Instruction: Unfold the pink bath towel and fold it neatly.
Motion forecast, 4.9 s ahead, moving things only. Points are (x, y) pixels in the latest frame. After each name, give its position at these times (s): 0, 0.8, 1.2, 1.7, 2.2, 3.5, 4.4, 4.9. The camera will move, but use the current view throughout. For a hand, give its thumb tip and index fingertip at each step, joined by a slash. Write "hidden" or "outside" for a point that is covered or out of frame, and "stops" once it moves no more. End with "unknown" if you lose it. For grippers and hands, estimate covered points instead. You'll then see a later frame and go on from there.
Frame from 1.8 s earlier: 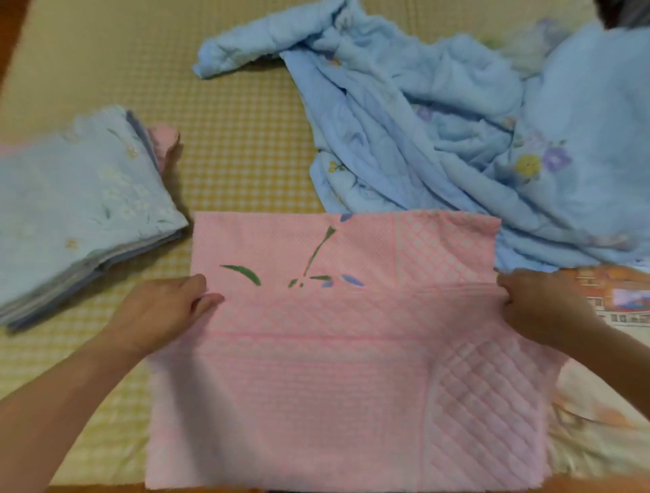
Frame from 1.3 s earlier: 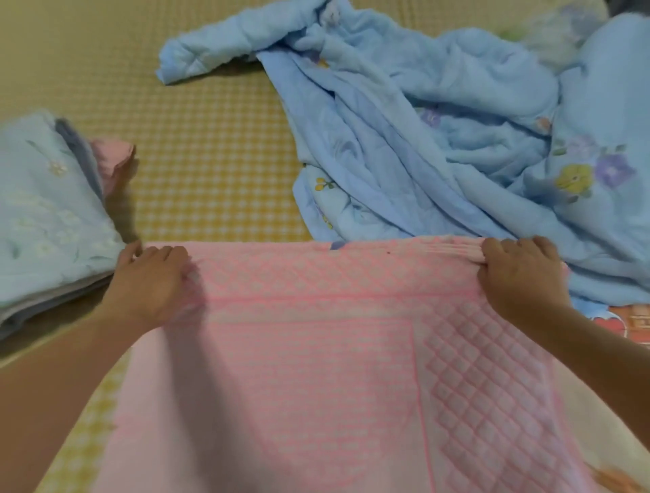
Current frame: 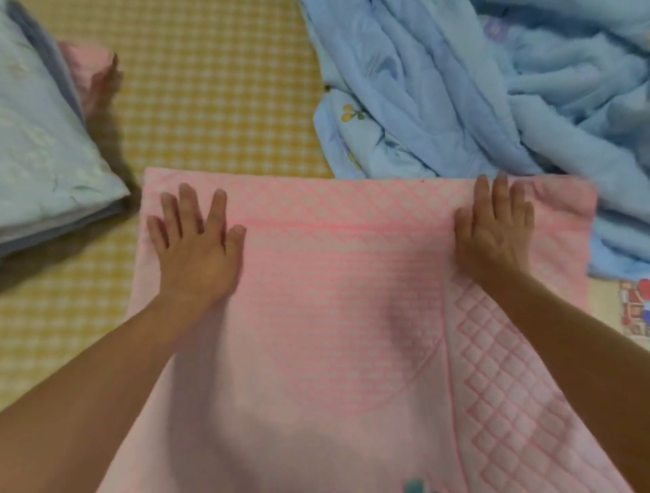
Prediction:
pink floral bath towel: (355, 330) (347, 348) (366, 346) (367, 349) (369, 353) (372, 338) (352, 357) (490, 337)
left hand: (237, 230)/(215, 197) (147, 465)/(132, 458) (136, 485)/(136, 482) (113, 481)/(122, 486) (112, 481)/(126, 486) (177, 428)/(147, 388) (156, 404)/(171, 344) (638, 423)/(594, 339)
right hand: (463, 210)/(486, 182) (588, 459)/(607, 458) (589, 480)/(598, 461) outside/(602, 471) outside (493, 362)/(521, 335) (349, 470)/(362, 423) (570, 297)/(563, 287)

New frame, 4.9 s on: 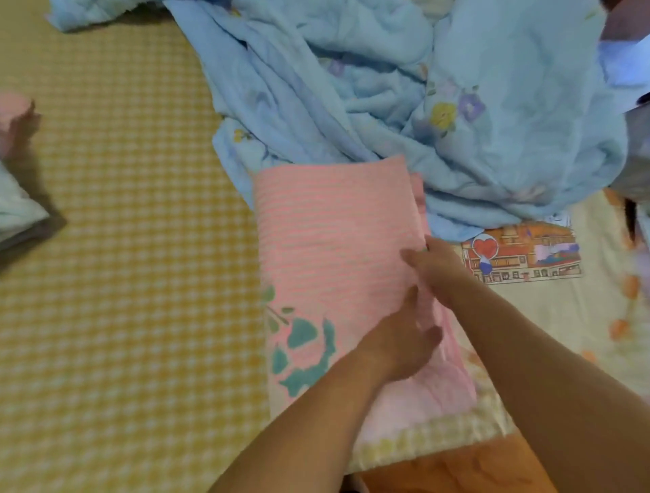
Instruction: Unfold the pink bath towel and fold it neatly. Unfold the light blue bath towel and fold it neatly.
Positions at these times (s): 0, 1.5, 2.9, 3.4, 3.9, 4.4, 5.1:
pink floral bath towel: (350, 290) (231, 304) (240, 311) (257, 318) (247, 306) (193, 320) outside
left hand: (432, 326)/(412, 277) (113, 395)/(49, 382) (117, 464)/(121, 453) (165, 307)/(148, 277) (114, 380)/(106, 381) outside/(3, 432) unknown
right hand: (402, 252)/(402, 247) (271, 327)/(268, 319) (327, 283)/(338, 284) (186, 240)/(191, 209) (271, 245)/(312, 223) (223, 333)/(235, 337) outside

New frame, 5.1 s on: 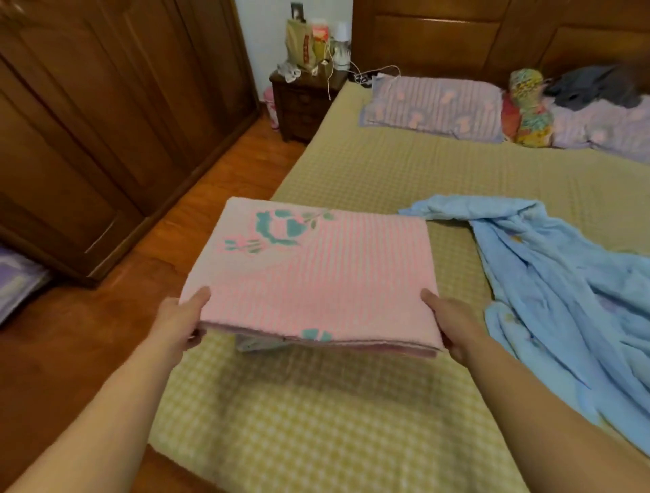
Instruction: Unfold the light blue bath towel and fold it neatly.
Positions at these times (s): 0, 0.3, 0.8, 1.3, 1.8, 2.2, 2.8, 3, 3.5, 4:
pink floral bath towel: (320, 272) (329, 299) stops
light blue quilted bath towel: (564, 290) (564, 290) (564, 290) (603, 337) outside outside outside outside outside outside
left hand: (216, 293)/(207, 303) (314, 416)/(307, 409) outside outside outside outside unknown
right hand: (421, 293)/(420, 304) (472, 408)/(472, 411) outside outside outside unknown

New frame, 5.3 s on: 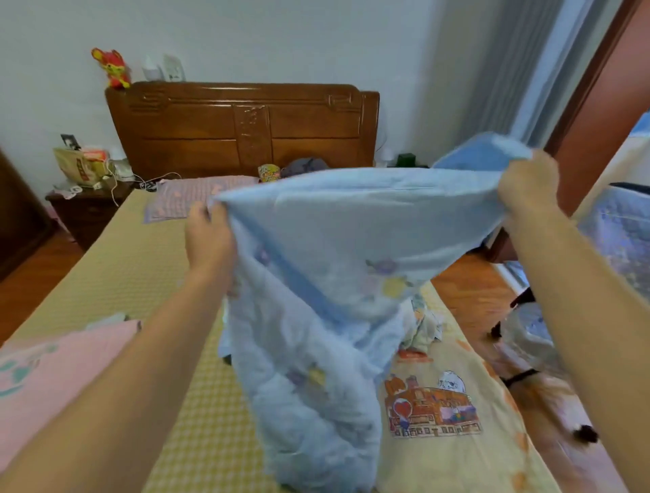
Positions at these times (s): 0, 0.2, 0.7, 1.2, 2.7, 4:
light blue quilted bath towel: (325, 305) (309, 322) (310, 337) (307, 349) (296, 395) (244, 239)
left hand: (221, 202)/(232, 213) (306, 177)/(296, 195) (276, 462)/(271, 453) (218, 359)/(198, 350) (168, 478)/(167, 469) (56, 342)/(72, 326)
right hand: (519, 162)/(521, 150) (420, 191)/(409, 161) (404, 250)/(397, 257) (435, 235)/(430, 232) (394, 455)/(399, 452) (419, 303)/(400, 285)

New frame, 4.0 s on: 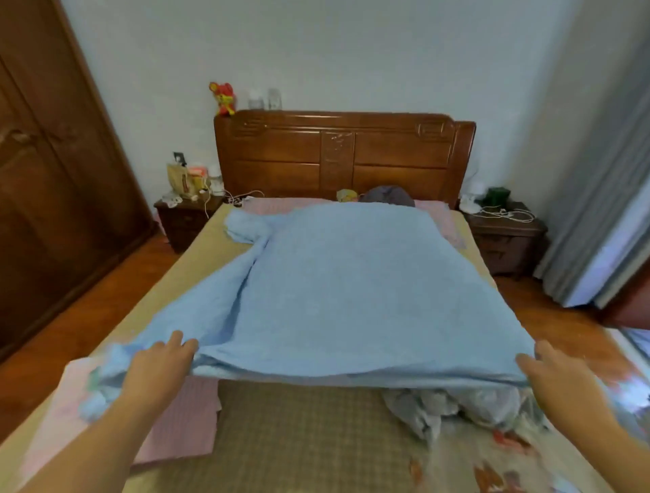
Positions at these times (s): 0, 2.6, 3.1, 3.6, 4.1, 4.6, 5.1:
light blue quilted bath towel: (350, 295) outside outside outside outside outside outside
left hand: (161, 376)/(177, 364) outside unknown

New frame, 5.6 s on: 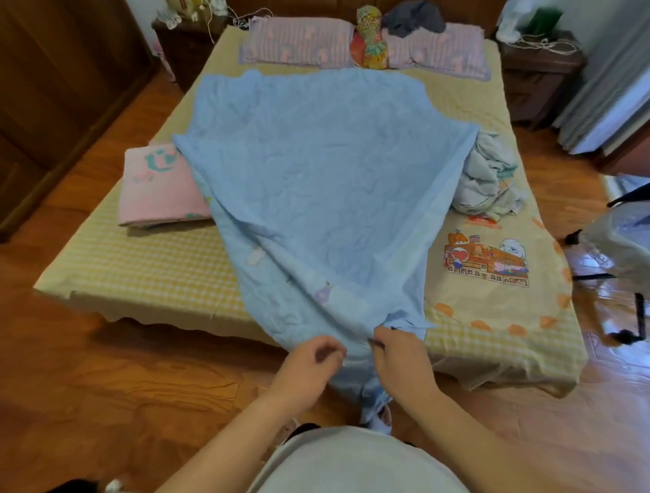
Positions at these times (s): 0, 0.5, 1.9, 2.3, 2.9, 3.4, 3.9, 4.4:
light blue quilted bath towel: (330, 198) (329, 191) hidden (309, 236) (301, 199) (301, 196) (309, 193) (356, 183)
left hand: (342, 356)/(347, 356) (309, 285)/(345, 302) unknown
right hand: (378, 341)/(379, 353) (336, 346)/(344, 352) unknown

